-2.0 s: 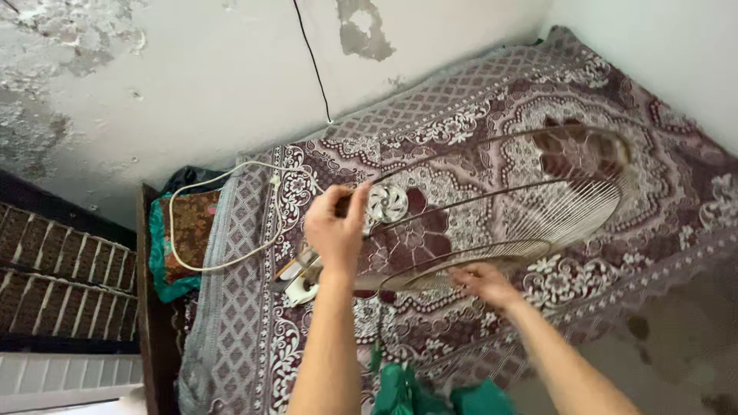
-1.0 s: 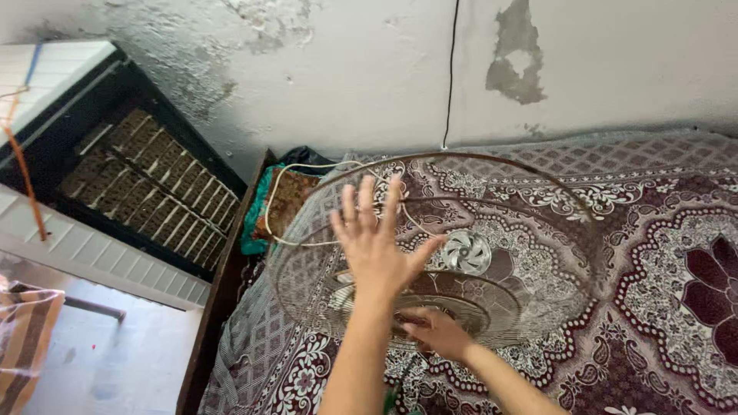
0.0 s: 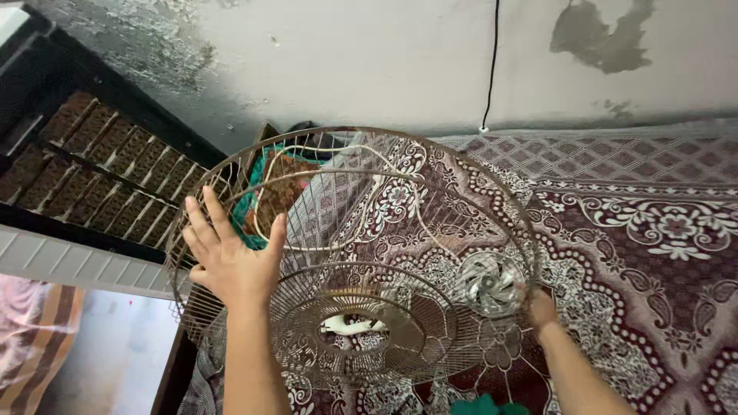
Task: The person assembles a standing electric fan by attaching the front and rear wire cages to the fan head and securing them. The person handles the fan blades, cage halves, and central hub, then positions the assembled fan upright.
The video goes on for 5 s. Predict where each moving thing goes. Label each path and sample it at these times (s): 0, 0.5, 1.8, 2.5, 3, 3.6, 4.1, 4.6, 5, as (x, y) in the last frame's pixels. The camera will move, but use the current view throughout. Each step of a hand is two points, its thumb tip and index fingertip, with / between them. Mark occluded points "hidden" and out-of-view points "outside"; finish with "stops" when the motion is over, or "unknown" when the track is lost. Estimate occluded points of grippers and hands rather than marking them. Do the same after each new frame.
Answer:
round wire fan cage: (355, 274) (362, 269) outside outside outside outside outside outside outside
round chrome fan hub cap: (490, 285) (531, 268) outside outside outside outside outside outside outside
left hand: (284, 221)/(206, 190) (307, 210)/(233, 179) (363, 369)/(313, 339) (371, 387)/(309, 363) (365, 394)/(300, 372) (359, 401)/(294, 379) outside outside outside
right hand: (525, 283)/(511, 284) (570, 272)/(568, 261) (556, 414)/(534, 402) (477, 385)/(462, 390) (452, 381)/(447, 384) (457, 390)/(448, 380) outside outside outside

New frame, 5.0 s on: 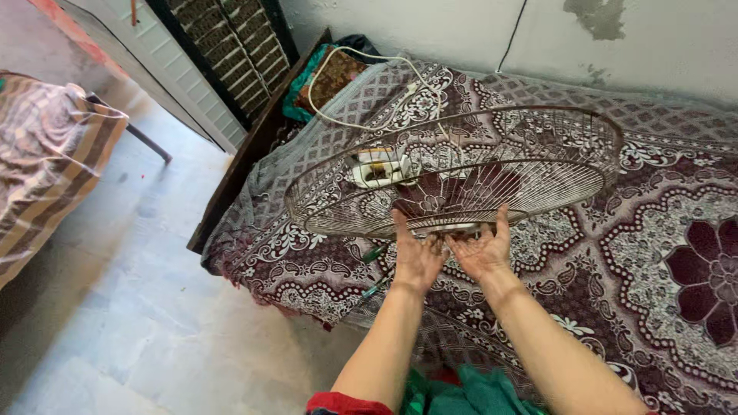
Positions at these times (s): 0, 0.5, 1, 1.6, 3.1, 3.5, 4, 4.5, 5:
round wire fan cage: (452, 184) (469, 217) (460, 247) (476, 233) (484, 253) (484, 247) (483, 252) stops
round chrome fan hub cap: (450, 228) (447, 249) (446, 258) (468, 216) (479, 254) (477, 252) (476, 255) stops
left hand: (393, 215)/(405, 225) (389, 248)/(436, 244) (385, 259)/(424, 239) (430, 233)/(464, 220) (395, 320)/(390, 314) (447, 280)/(452, 265) (478, 276)/(480, 271) (475, 279)/(477, 273) (472, 286)/(473, 265)
right hand: (508, 207)/(479, 219) (546, 230)/(492, 237) (617, 195)/(610, 201) (661, 253)/(647, 230) (493, 258)/(500, 243) (493, 249)/(499, 243) (487, 241)/(493, 237) (487, 243)/(493, 237) (490, 248)/(493, 239)

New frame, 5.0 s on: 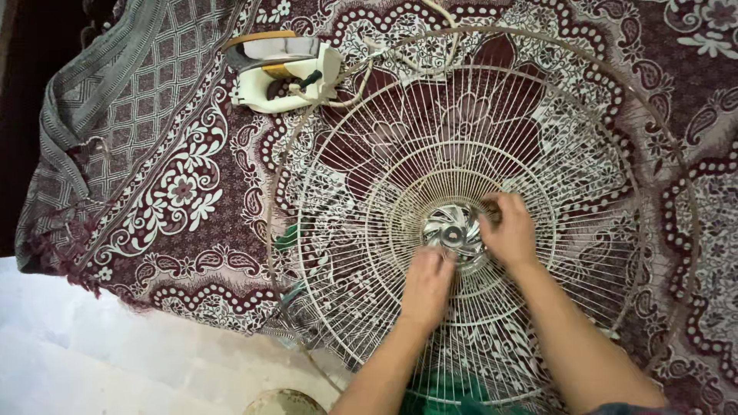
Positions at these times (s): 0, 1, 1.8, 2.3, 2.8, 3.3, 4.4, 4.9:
round wire fan cage: (464, 231) (465, 226) (465, 231) (466, 239) (464, 250) (468, 233) stops
round chrome fan hub cap: (454, 234) (464, 230) (474, 251) stops
left hand: (447, 280)/(450, 250) (455, 284)/(418, 210) (432, 302)/(416, 240) (450, 400)/(435, 340) (434, 330)/(419, 283) (444, 294)/(420, 240) (436, 282)/(421, 235) (427, 282)/(417, 232)
right hand: (480, 216)/(486, 200) (480, 267)/(501, 225) (479, 292)/(501, 244) (471, 368)/(477, 325) (464, 351)/(469, 300) (484, 308)/(506, 263) (496, 272)/(500, 230) (505, 266)/(500, 221)

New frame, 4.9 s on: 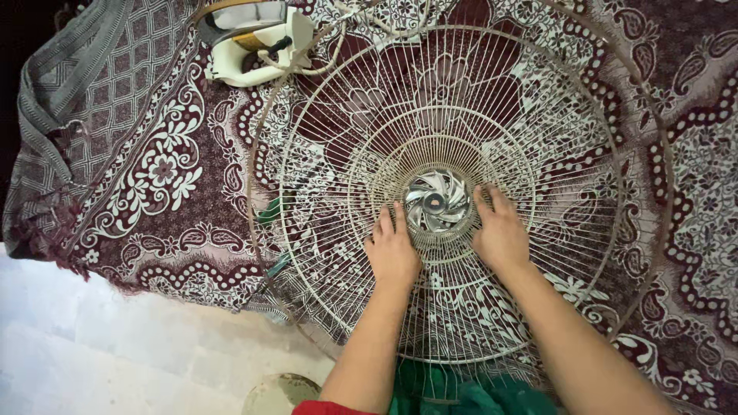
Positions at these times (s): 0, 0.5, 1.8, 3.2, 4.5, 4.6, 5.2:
round wire fan cage: (444, 196) (449, 197) (650, 386) outside outside outside (276, 2)
round chrome fan hub cap: (436, 202) (436, 202) (436, 202) (378, 146) (347, 172) (347, 170) (400, 174)
left hand: (406, 252)/(393, 202) (419, 266)/(404, 210) outside/(642, 401) unknown
right hand: (485, 232)/(478, 186) (476, 248)/(489, 192) outside (442, 154)/(449, 89) (416, 159)/(388, 129) (416, 151)/(390, 124) (447, 166)/(412, 145)

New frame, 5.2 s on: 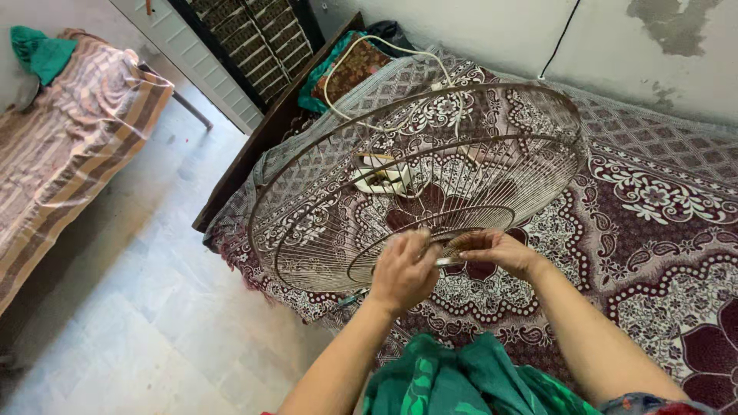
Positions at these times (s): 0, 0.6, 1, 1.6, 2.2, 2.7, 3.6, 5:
round wire fan cage: (422, 196) (428, 212) (430, 210) (429, 209) (429, 209) (432, 211) (429, 216) (429, 230)
round chrome fan hub cap: (443, 261) (444, 277) (447, 277) (448, 271) (452, 269) stops
left hand: (432, 263)/(437, 246) (428, 283)/(432, 276) (433, 281)/(431, 280) (434, 278)/(436, 274) (436, 276)/(436, 272) (441, 278)/(441, 279) (434, 276)/(437, 274) (431, 300)/(440, 288)
right hand: (462, 257)/(451, 246) (470, 264)/(458, 263) (466, 265)/(464, 263) (470, 258)/(470, 255) (469, 261)/(472, 258) (471, 258)/(476, 257) (487, 260)/(486, 255) (461, 270)/(473, 260)

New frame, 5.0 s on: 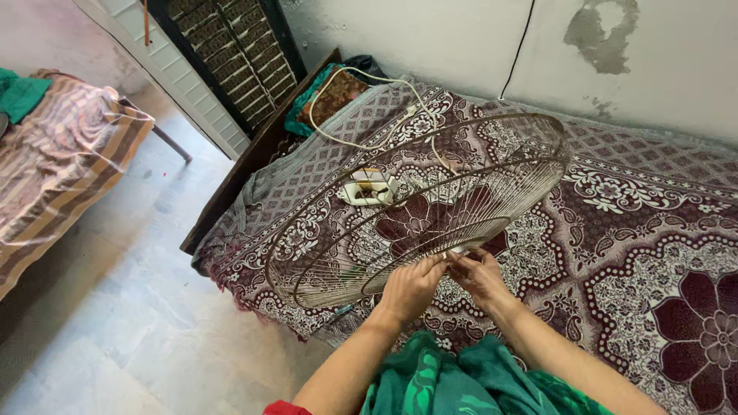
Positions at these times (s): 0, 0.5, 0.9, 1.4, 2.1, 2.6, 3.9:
round wire fan cage: (424, 217) (428, 210) (420, 206) (417, 226) (459, 265) (468, 275) (477, 271)
round chrome fan hub cap: (450, 252) (437, 258) (428, 253) (438, 261) (471, 283) (477, 306) (483, 295)
left hand: (433, 276)/(441, 264) (417, 186)/(409, 144) (414, 176)/(376, 119) (379, 138)/(389, 147) (458, 267)/(469, 258) (457, 259)/(469, 251) (459, 265)/(471, 256)
right hand: (455, 253)/(465, 247) (458, 251)/(466, 243) (446, 256)/(448, 242) (460, 255)/(458, 247) (471, 282)/(472, 278) (482, 304)/(481, 299) (481, 301)/(482, 300)

